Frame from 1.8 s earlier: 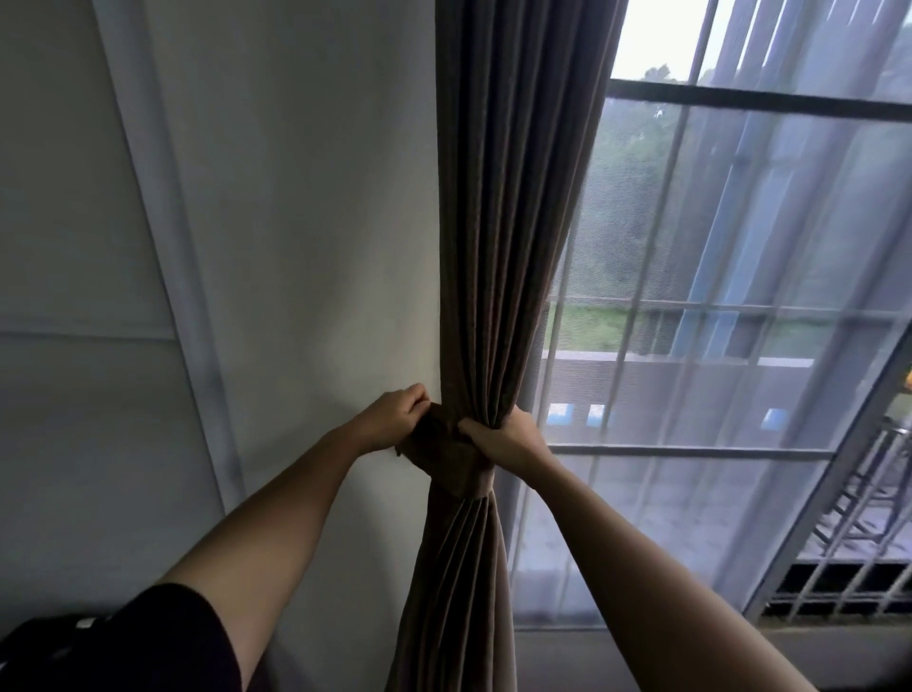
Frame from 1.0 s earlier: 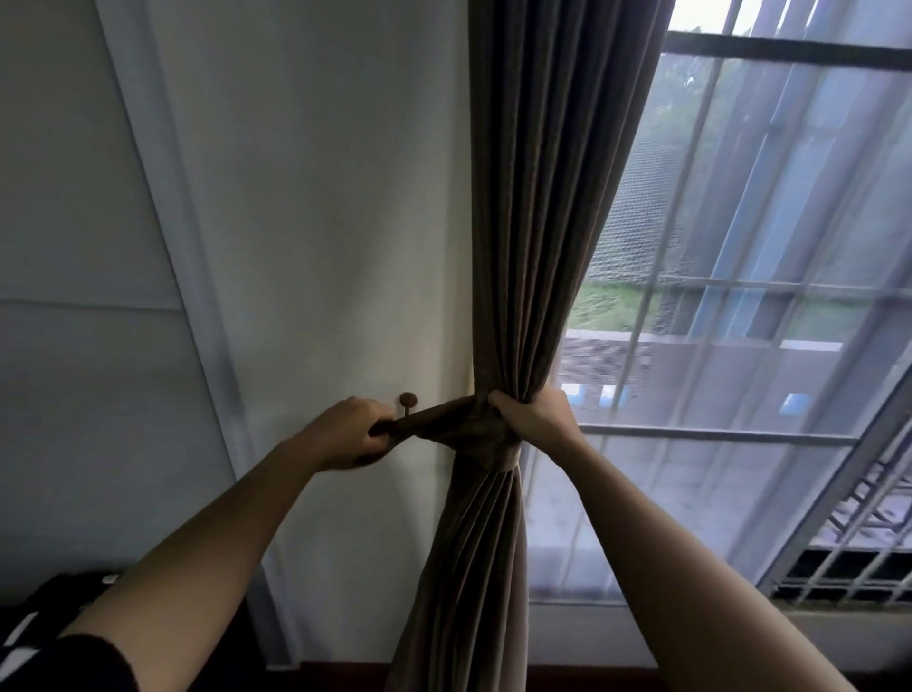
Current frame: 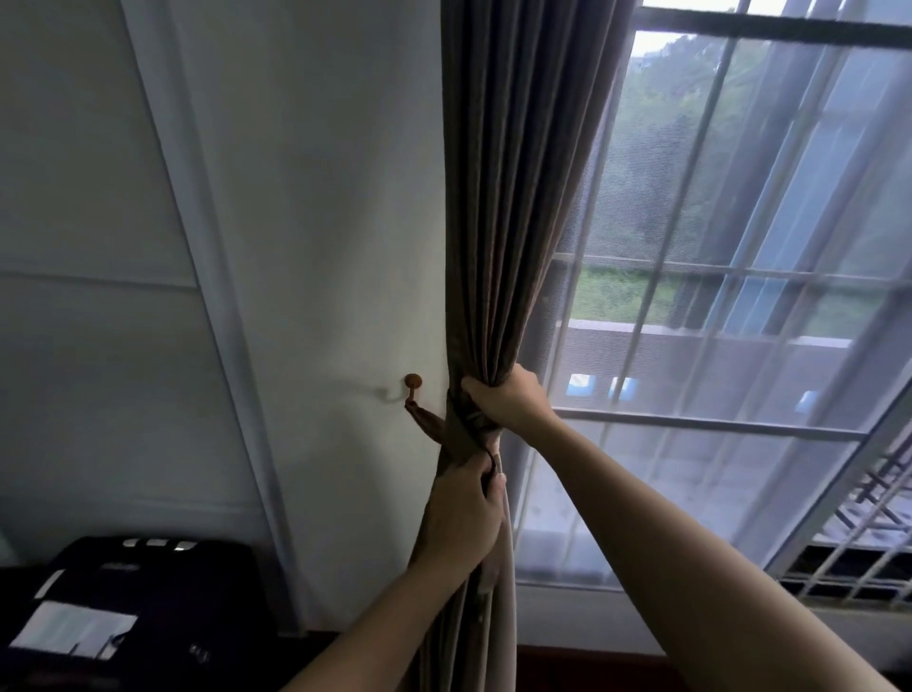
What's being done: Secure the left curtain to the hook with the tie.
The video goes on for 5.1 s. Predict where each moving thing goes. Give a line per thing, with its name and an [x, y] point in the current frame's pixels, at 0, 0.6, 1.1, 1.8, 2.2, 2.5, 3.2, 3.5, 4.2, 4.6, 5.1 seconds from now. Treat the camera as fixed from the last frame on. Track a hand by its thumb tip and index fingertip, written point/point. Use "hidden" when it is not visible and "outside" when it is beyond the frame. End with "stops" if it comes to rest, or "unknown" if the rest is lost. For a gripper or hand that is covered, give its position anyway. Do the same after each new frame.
brown pleated curtain: [493, 293] [500, 294] [504, 291] [503, 296] [477, 299] [409, 292] [372, 278] [376, 277] [391, 278] [394, 284] [443, 290]
brown fabric curtain tie: [467, 435] [489, 438] [504, 434] [519, 425] [502, 423] [446, 418] [379, 387] [383, 384] [392, 384] [395, 392] [434, 386]
left hand: [500, 457]/[499, 465] [521, 449]/[519, 449] [512, 438]/[482, 422] [513, 418]/[473, 407] [487, 418]/[460, 405] [431, 411]/[405, 404] [390, 381]/[363, 376] [396, 378]/[370, 371] [410, 378]/[384, 369] [412, 383]/[386, 375] [458, 387]/[429, 362]
right hand: [463, 380]/[475, 377] [471, 380]/[478, 372] [471, 385]/[468, 381] [525, 321]/[493, 338] [531, 442]/[515, 471] [462, 418]/[444, 423] [389, 400]/[399, 397] [404, 400]/[413, 397] [406, 407]/[406, 401] [410, 403]/[410, 405] [458, 403]/[451, 383]

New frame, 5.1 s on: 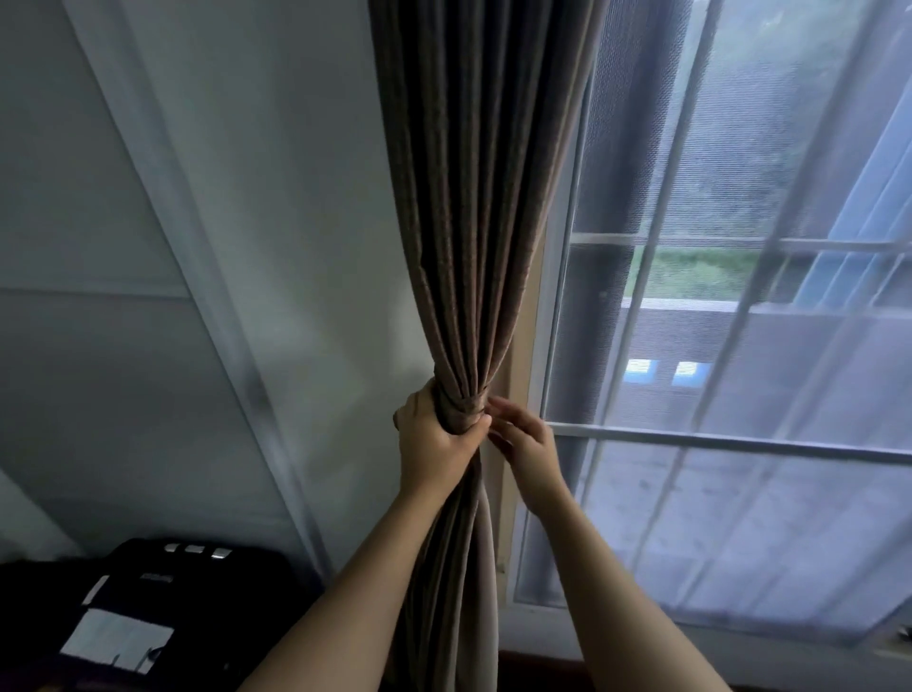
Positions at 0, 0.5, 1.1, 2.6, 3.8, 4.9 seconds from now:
brown pleated curtain: [469, 293] [495, 286] [501, 293] [485, 318] [480, 333] [508, 299]
brown fabric curtain tie: [460, 411] [474, 414] [476, 428] stops
left hand: [490, 417]/[454, 383] [446, 413]/[453, 389] [430, 484]/[439, 463] [461, 505]/[442, 460] [447, 538]/[436, 501] [490, 326]/[478, 293]
right hand: [491, 430]/[482, 405] [482, 399]/[499, 369] [479, 417]/[496, 381] [505, 512]/[506, 493] [501, 548]/[499, 543] [532, 361]/[528, 337]

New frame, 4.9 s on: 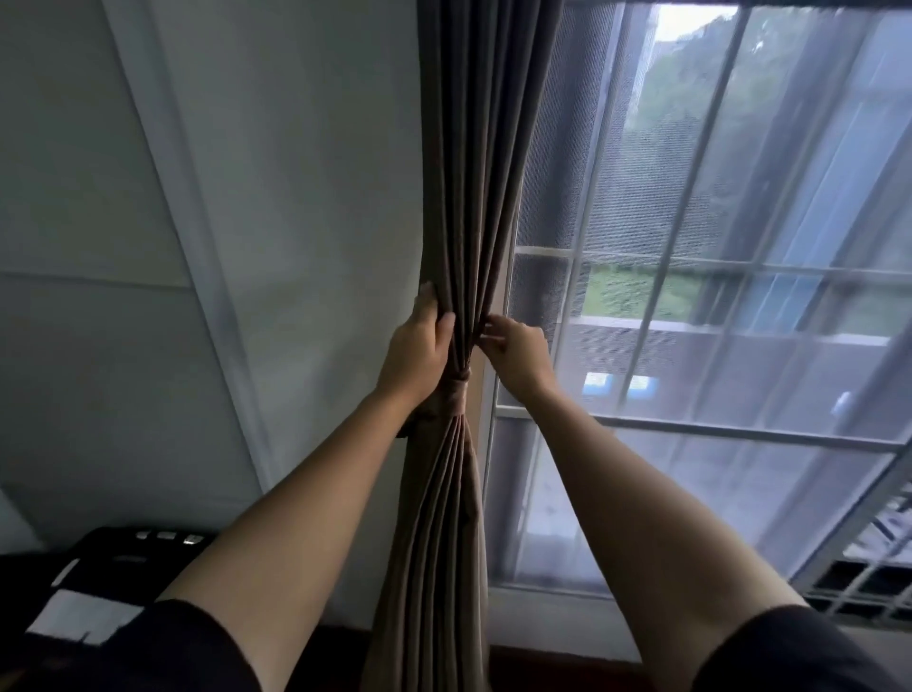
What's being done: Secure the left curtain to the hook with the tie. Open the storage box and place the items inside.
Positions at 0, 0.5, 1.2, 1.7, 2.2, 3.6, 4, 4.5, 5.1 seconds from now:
brown pleated curtain: [463, 293] [372, 561] stops
left hand: [447, 310]/[439, 286] [442, 493]/[423, 462] outside outside outside outside outside outside outside
right hand: [482, 344]/[480, 326] [521, 519]/[527, 499] outside outside outside outside outside outside outside

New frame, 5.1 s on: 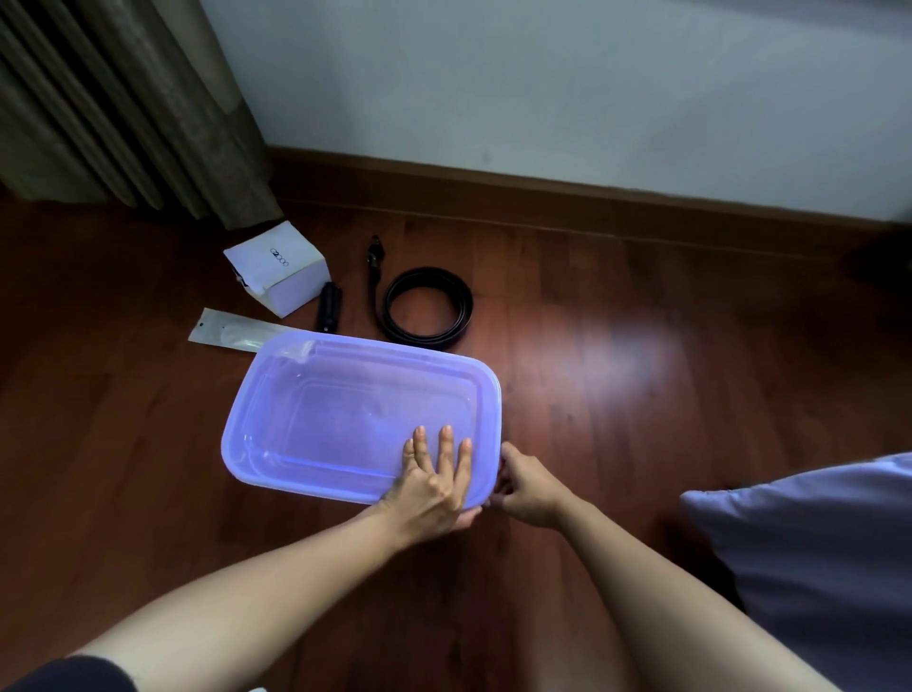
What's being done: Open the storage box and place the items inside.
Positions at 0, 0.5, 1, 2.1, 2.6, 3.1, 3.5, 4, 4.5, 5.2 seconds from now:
translucent purple storage box: [363, 424] [362, 424] [361, 452] [362, 433] stops
translucent purple lid: [362, 418] [359, 419] [291, 353] [88, 419] [98, 412] stops
small white cardboard box: [278, 268] [278, 268] [278, 268] [278, 268] [278, 268] [278, 268] [278, 268] [277, 264] [259, 277] [307, 410]
left hand: [480, 505]/[448, 459] [466, 496]/[447, 446] [318, 391]/[352, 340] [133, 493]/[165, 420] [156, 491]/[183, 421] [162, 428]/[153, 368] [228, 280]/[213, 280] [266, 280]/[264, 293] [233, 289]/[231, 289] [267, 413]/[260, 400]
right hand: [487, 498]/[485, 462] [485, 496]/[489, 458] [472, 435]/[479, 401] [480, 400]/[488, 366] [482, 406]/[488, 367] [475, 393]/[494, 363] [387, 375]/[409, 346] [395, 383]/[410, 342] [403, 384]/[417, 345] [434, 389]/[452, 343]

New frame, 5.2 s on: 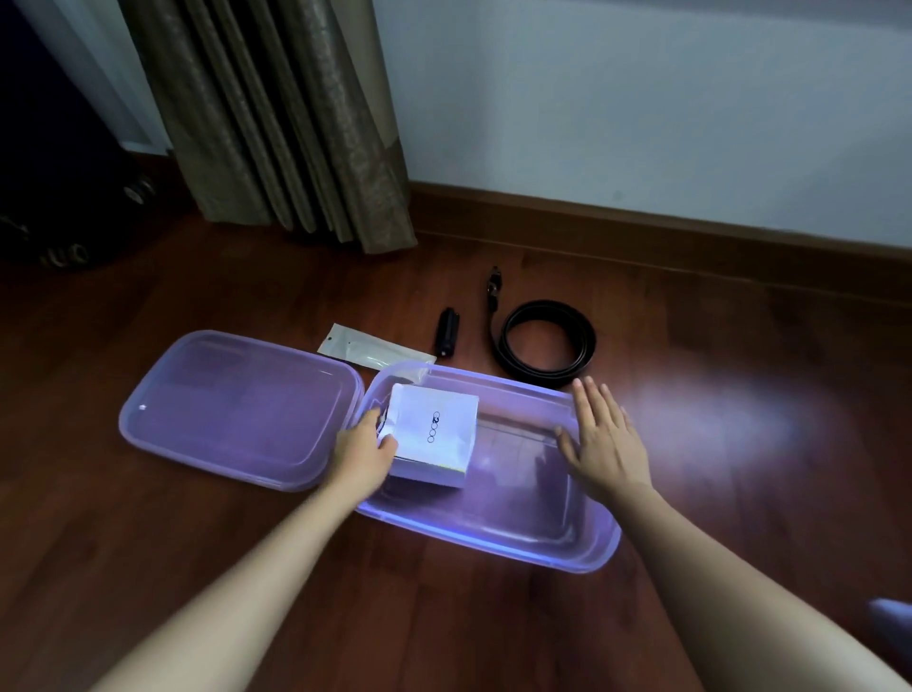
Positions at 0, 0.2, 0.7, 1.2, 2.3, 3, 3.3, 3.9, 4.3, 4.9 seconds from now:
flat white plastic packet: [375, 351] [375, 351] [375, 351] [375, 351] [401, 315] [467, 514] [471, 508] [465, 494] stops
coiled black belt: [546, 341] [546, 341] [546, 341] [546, 341] [546, 341] [546, 341] [546, 341] [546, 341] [546, 344] [544, 320]
left hand: [390, 431]/[382, 416] [476, 467]/[430, 398] [471, 465]/[437, 394] [389, 343]/[389, 328] [389, 326]/[399, 311] [433, 478]/[452, 481] [424, 498]/[447, 499] [508, 325]/[493, 319] [527, 327]/[483, 323] [493, 318]/[501, 290]

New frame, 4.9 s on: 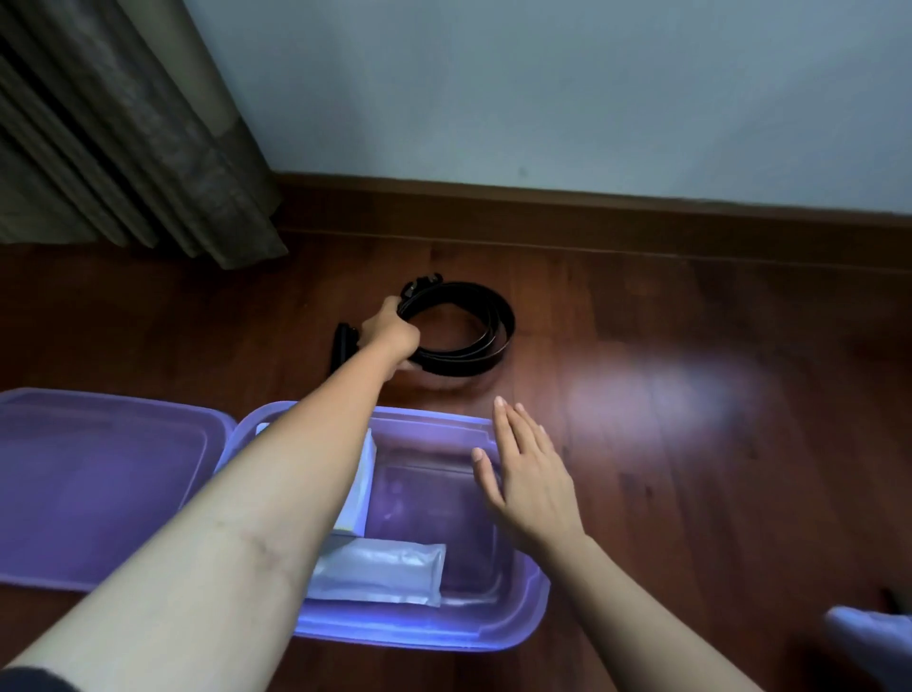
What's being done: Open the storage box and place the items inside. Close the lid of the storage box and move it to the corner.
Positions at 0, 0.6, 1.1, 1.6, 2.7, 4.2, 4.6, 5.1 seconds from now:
coiled black belt: [453, 327] [408, 427] [464, 518] [452, 537] [446, 534] stops
small black cylinder: [342, 348] [342, 348] [342, 348] [342, 348] [346, 350] [433, 512] stops
left hand: [392, 331]/[401, 295] [328, 413]/[378, 351] [383, 510]/[406, 478] [439, 534]/[425, 474] [358, 371]/[352, 351] [237, 415]/[245, 377] outside outside
right hand: [478, 446]/[497, 401] [526, 412]/[496, 412] [503, 414]/[499, 411] [497, 444]/[504, 410] [492, 445]/[520, 401] [382, 403]/[419, 351] [56, 499]/[118, 414] [123, 531]/[196, 448]

